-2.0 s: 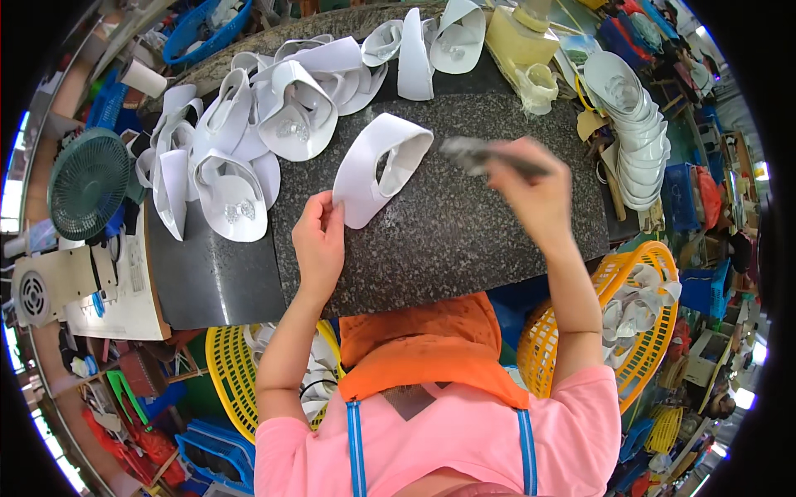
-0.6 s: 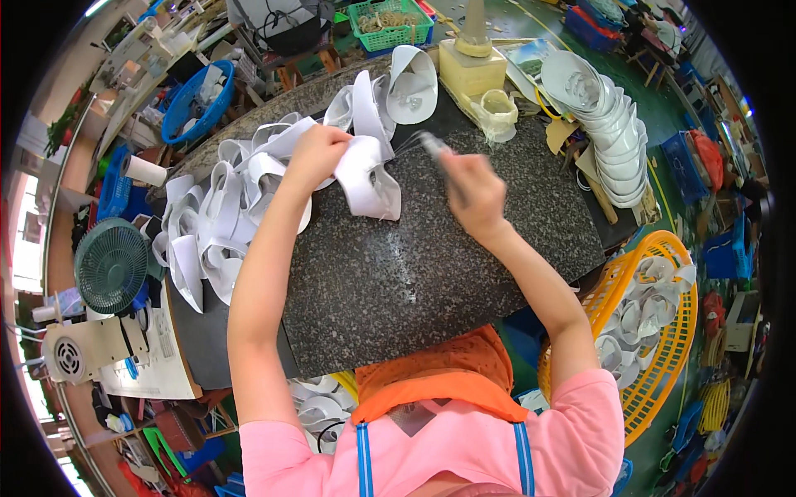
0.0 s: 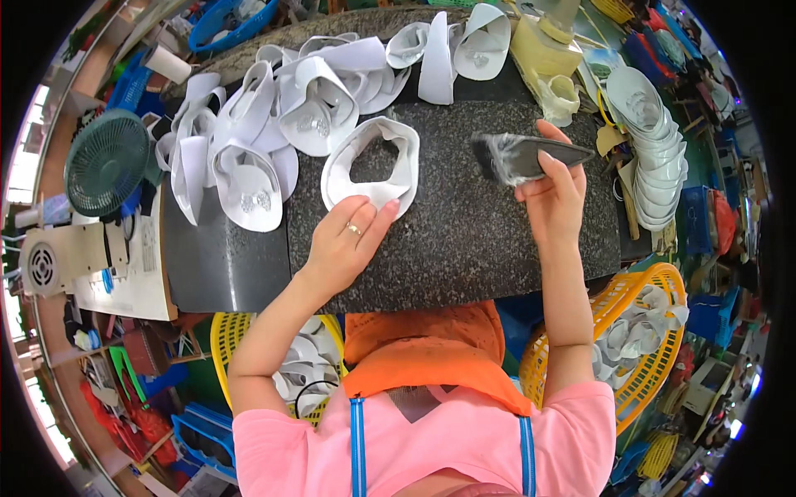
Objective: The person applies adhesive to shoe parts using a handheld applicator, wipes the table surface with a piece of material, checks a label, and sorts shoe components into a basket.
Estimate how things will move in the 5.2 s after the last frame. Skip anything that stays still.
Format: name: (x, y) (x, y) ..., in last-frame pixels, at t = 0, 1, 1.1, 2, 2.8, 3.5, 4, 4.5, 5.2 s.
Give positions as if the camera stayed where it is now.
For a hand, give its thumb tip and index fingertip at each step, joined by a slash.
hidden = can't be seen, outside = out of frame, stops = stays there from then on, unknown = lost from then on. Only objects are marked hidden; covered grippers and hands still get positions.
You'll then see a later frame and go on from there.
dark flat glue brush: (529, 154) (492, 139) (431, 163) (458, 190) (482, 193) (498, 210) (574, 86) (591, 112) (413, 214)
white shoe upper: (371, 168) (353, 191) (348, 205) (216, 345) (298, 395) hidden hidden hidden hidden
white shoe upper: (249, 186) (249, 186) (249, 186) (249, 186) (249, 186) (248, 176) (225, 185) (401, 178) (394, 183)
left hand: (374, 231)/(387, 211) (329, 232)/(322, 222) (320, 232)/(310, 222) (198, 373)/(191, 362) (314, 398)/(315, 395) (300, 204)/(258, 153) (227, 226)/(226, 205) (386, 229)/(394, 210) (381, 242)/(383, 226)
right hand: (540, 153)/(534, 124) (476, 142)/(488, 115) (430, 169)/(429, 143) (462, 192)/(456, 178) (485, 197)/(494, 193) (499, 214)/(495, 202) (577, 88)/(586, 92) (583, 109)/(584, 94) (437, 210)/(412, 207)

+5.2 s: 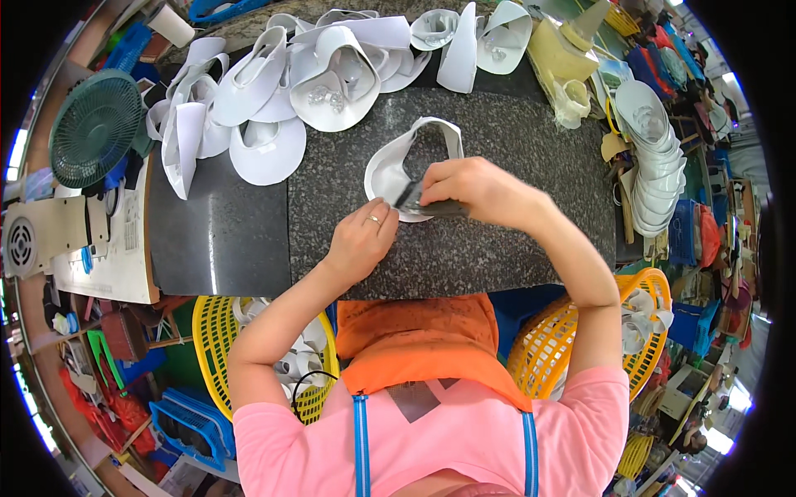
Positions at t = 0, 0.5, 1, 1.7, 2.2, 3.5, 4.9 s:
dark flat glue brush: (429, 201) (451, 193) (519, 152) (468, 156) (428, 165) (417, 210) (428, 197)
white shoe upper: (410, 168) (413, 170) (373, 166) (365, 143) (395, 150) (385, 201) (216, 388)
left hand: (389, 228)/(393, 212) (388, 230)/(395, 213) (334, 196)/(335, 186) (320, 134)/(329, 119) (400, 102)/(402, 101) (390, 266)/(397, 249) (221, 405)/(215, 398)
right hand: (454, 199)/(429, 194) (467, 197)/(447, 191) (505, 164)/(500, 143) (464, 167)/(459, 142) (436, 168)/(427, 151) (423, 219)/(416, 201) (434, 199)/(427, 175)

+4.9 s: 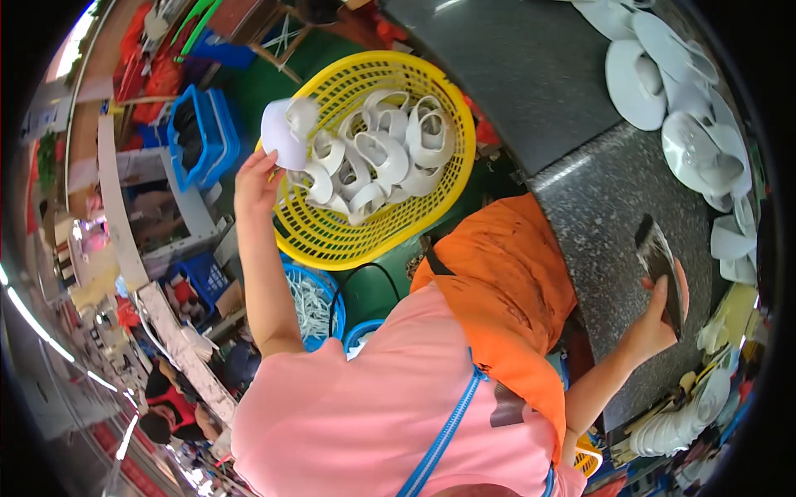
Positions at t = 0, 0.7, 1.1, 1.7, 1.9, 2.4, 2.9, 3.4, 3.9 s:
dark flat glue brush: (660, 271) (648, 309) (641, 313) (641, 313) (648, 321) (703, 366) (700, 249) (682, 296) (713, 354)
white shoe upper: (289, 132) (337, 202) (368, 202) hidden hidden hidden hidden hidden hidden
white shoe upper: (669, 47) (669, 47) (669, 47) (669, 47) (669, 47) hidden (707, 138) (676, 258) (666, 259)
white shoe upper: hidden hidden hidden (702, 103) (702, 103) (702, 103) (732, 165) (728, 228) (728, 228)
left hand: (274, 151)/(275, 139) (316, 208)/(323, 201) (355, 220)/(356, 219) (497, 82)/(504, 54) (657, 77)/(676, 52) unknown
right hand: (664, 279)/(674, 262) (649, 317)/(664, 302) (641, 322)/(658, 308) (637, 314)/(656, 301) (645, 325)/(658, 314) (705, 359)/(718, 351) (714, 229)/(702, 199) (694, 275)/(683, 273) (719, 352)/(718, 350)

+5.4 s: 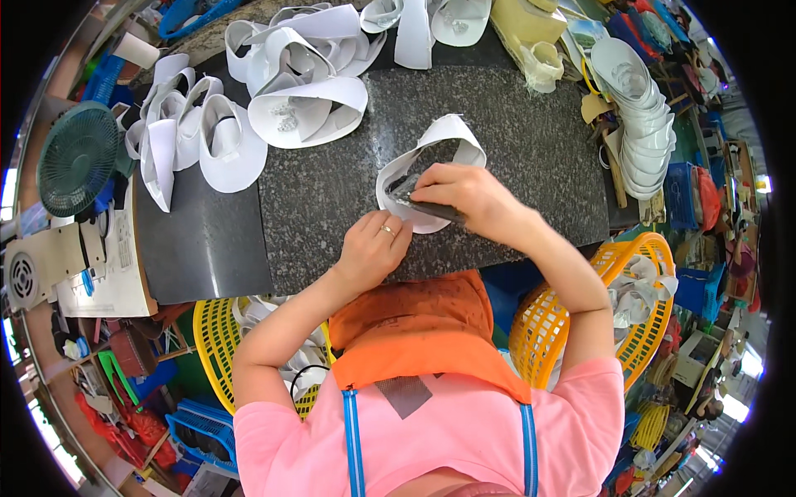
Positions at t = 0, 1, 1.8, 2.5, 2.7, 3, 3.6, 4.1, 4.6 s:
dark flat glue brush: (423, 199) (526, 148) (403, 207) (397, 156) (400, 140) (456, 158) (420, 166) (468, 142) (325, 204)
white shoe upper: (429, 171) (406, 177) (354, 183) (365, 149) (366, 152) (366, 144) (379, 182) (314, 192) (291, 213)
left hand: (401, 241)/(408, 223) (364, 223)/(379, 216) (308, 204)/(305, 187) (361, 99)/(373, 95) (363, 97)/(376, 98) (351, 105)/(366, 81) (397, 249)/(404, 232) (300, 228)/(286, 216) (281, 259)/(265, 234)
right hand: (446, 203)/(424, 190) (518, 157)/(514, 129) (424, 211)/(410, 195) (408, 176)/(403, 169) (405, 166)/(407, 162) (463, 161)/(459, 131) (428, 170)/(420, 155) (462, 152)/(459, 121) (335, 209)/(310, 193)

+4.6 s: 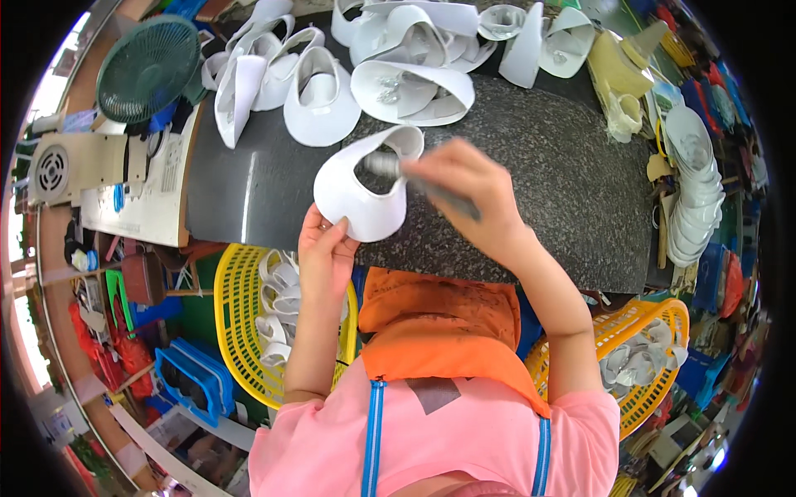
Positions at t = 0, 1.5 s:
dark flat glue brush: (420, 181) (532, 213)
white shoe upper: (367, 183) (283, 339)
left hand: (347, 224)/(336, 196) (295, 315)/(295, 313)
right hand: (426, 190)/(411, 166) (533, 217)/(534, 198)

